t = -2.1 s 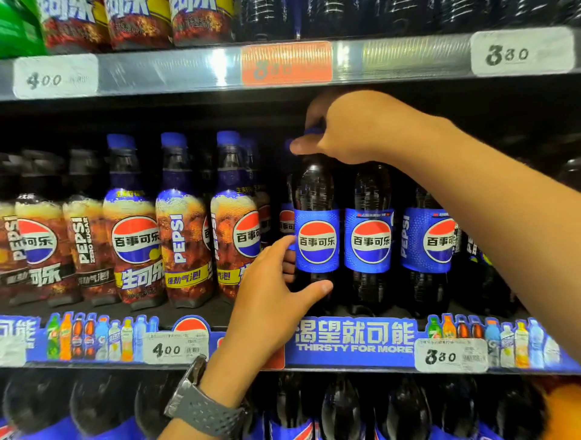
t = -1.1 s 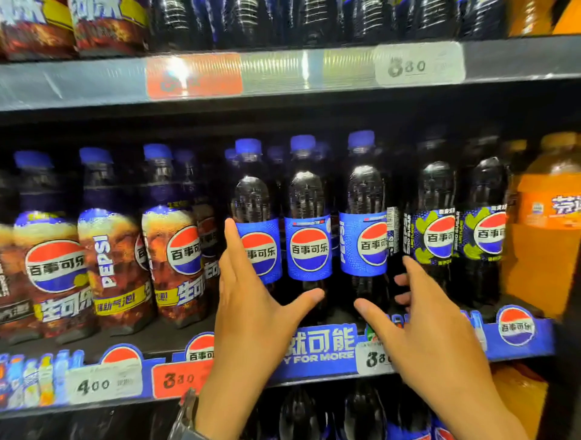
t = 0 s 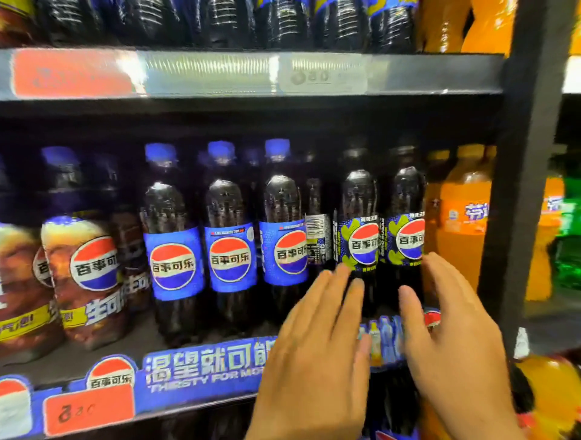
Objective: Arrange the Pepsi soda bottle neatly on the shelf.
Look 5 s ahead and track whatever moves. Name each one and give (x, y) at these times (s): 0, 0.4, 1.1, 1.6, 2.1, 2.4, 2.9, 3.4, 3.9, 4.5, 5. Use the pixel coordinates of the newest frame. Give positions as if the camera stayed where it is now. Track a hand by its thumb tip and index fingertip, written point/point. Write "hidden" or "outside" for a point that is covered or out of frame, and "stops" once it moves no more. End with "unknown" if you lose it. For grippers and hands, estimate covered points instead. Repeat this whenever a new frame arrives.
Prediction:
blue-capped lemon Pepsi bottle: (82, 254) (82, 254) (82, 254) (82, 254) (75, 252) (89, 250) (45, 256) (103, 251) (116, 250) (119, 251) (114, 253)
blue-capped lemon Pepsi bottle: (14, 268) (14, 268) (14, 268) (14, 268) (23, 255) (35, 252) (35, 254) (11, 258) (42, 256) (43, 257) (20, 261)
left hand: (368, 341)/(359, 282) (392, 349)/(363, 297) (298, 325)/(297, 296) outside (45, 323)/outside (69, 311)/outside (45, 330)/outside (33, 273)/outside (31, 230)/outside (36, 234)/(21, 185) (7, 231)/outside
right hand: (403, 290)/(421, 253) (396, 304)/(406, 262) (332, 303)/(317, 273) (62, 327)/(118, 259) (48, 336)/(91, 282) (53, 332)/(123, 269) (18, 305)/(79, 263) (52, 156)/(84, 145) (56, 155)/(89, 141) (58, 151)/(87, 143) (41, 150)/(89, 125)

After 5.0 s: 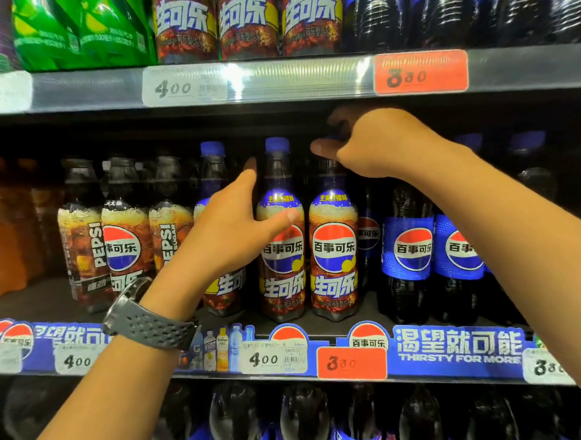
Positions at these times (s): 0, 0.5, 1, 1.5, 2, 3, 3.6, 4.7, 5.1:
blue-capped lemon Pepsi bottle: (214, 213) (221, 232) (217, 233) (231, 234) stops
black-capped zero sugar Pepsi bottle: (172, 231) (172, 231) (172, 231) (172, 231) (172, 231) (162, 236) (172, 236) (190, 236) (187, 236)
left hand: (295, 207)/(266, 160) (228, 248)/(201, 201) (234, 276)/(191, 215) (246, 276)/(202, 217) (130, 273)/(106, 244) (117, 295)/(104, 256) (87, 275)/(45, 231) (96, 296)/(86, 247) (98, 293)/(94, 253)
right hand: (311, 141)/(327, 120) (212, 143)/(218, 133) (193, 153)/(220, 143) (202, 145)/(237, 138) (144, 240)/(165, 203) (126, 293)/(167, 252) (155, 288)/(187, 260) (156, 286)/(196, 237) (156, 287)/(182, 246)

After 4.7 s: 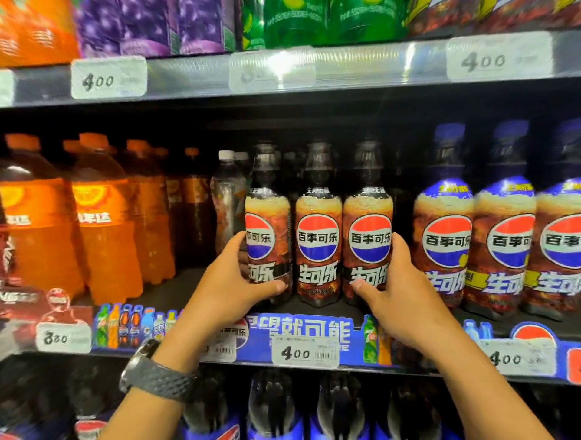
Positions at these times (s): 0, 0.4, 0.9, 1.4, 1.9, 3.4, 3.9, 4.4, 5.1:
black-capped zero sugar Pepsi bottle: (368, 227) (366, 227) (358, 227) (357, 228) (358, 234) (364, 226) (360, 230) (376, 248) (376, 248)
left hand: (287, 286)/(268, 236) (288, 284)/(266, 242) (288, 286)/(259, 239) (287, 273)/(283, 237) (272, 173)/(276, 171) (258, 186)/(272, 173) (266, 250)/(269, 215) (184, 251)/(193, 240) (32, 287)/(27, 267)
right hand: (352, 278)/(382, 228) (350, 279)/(369, 237) (343, 280)/(367, 232) (338, 274)/(358, 237) (316, 161)/(330, 140) (339, 146)/(343, 136) (340, 145)/(342, 143) (337, 232)/(340, 204) (98, 298)/(132, 255)

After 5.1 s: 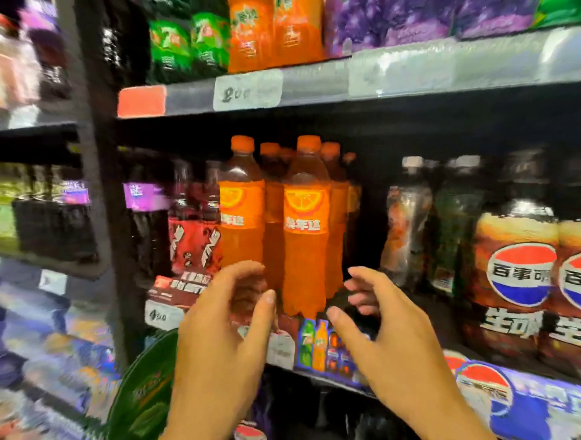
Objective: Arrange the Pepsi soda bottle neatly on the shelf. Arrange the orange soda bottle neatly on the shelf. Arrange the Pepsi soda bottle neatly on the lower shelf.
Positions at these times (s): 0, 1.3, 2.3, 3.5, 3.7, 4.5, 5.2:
orange Mirinda soda bottle: (306, 229) (308, 224) (303, 223) (290, 272) stops
orange Mirinda soda bottle: (242, 220) (255, 218) (255, 218) (248, 260) stops
left hand: (273, 294)/(268, 272) (253, 271)/(232, 221) (252, 261)/(212, 210) outside outside outside outside
right hand: (329, 316)/(344, 268) (263, 286)/(315, 248) (267, 278)/(318, 244) outside outside outside outside

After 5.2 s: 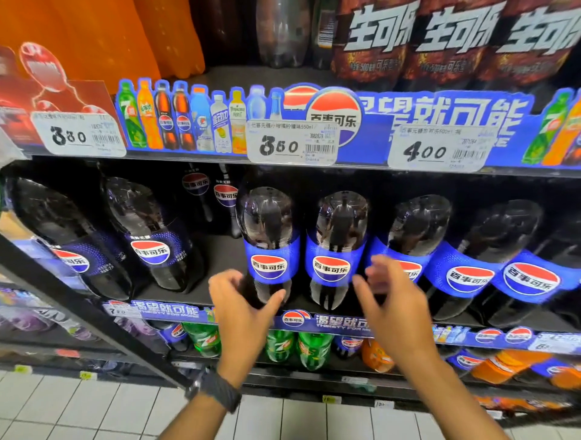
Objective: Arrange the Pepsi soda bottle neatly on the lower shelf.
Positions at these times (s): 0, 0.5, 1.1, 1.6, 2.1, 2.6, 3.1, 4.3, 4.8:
large blue-label Pepsi bottle: (407, 249) (407, 249) (405, 255) (412, 257) (446, 260) stops
large blue-label Pepsi bottle: (474, 261) (474, 261) (474, 261) (474, 261) (476, 268) (485, 263) (487, 265) (502, 265) (502, 265)
large blue-label Pepsi bottle: (537, 268) (537, 268) (537, 268) (537, 268) (537, 268) (537, 268) (537, 268) (548, 267) (483, 264)
left hand: (284, 295)/(250, 275) (344, 322)/(312, 278) (372, 322)/(364, 287) (414, 322)/(377, 277) (405, 322)/(390, 289) (480, 326)/(444, 282) (480, 330)/(452, 288) (552, 344)/(519, 296) outside/(573, 281)
right hand: (353, 280)/(368, 257) (320, 203)/(347, 189) (389, 179)/(399, 139) (412, 187)/(421, 158) (436, 193)/(443, 176) (497, 203)/(497, 161) (504, 204)/(486, 180) outside/(561, 181) outside

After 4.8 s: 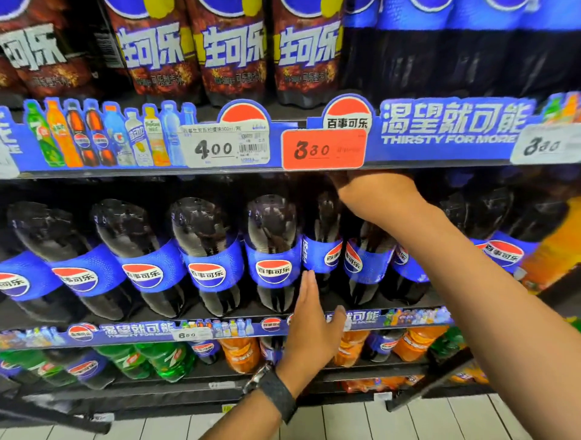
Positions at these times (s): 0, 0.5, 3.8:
slim blue-label Pepsi bottle: (322, 243) (330, 249) (353, 251)
slim blue-label Pepsi bottle: (413, 263) (413, 263) (426, 249)
left hand: (340, 304)/(311, 265) (339, 302)/(311, 265) (456, 296)/(422, 259)
right hand: (322, 169)/(323, 151) (330, 193)/(326, 191) (426, 190)/(430, 195)

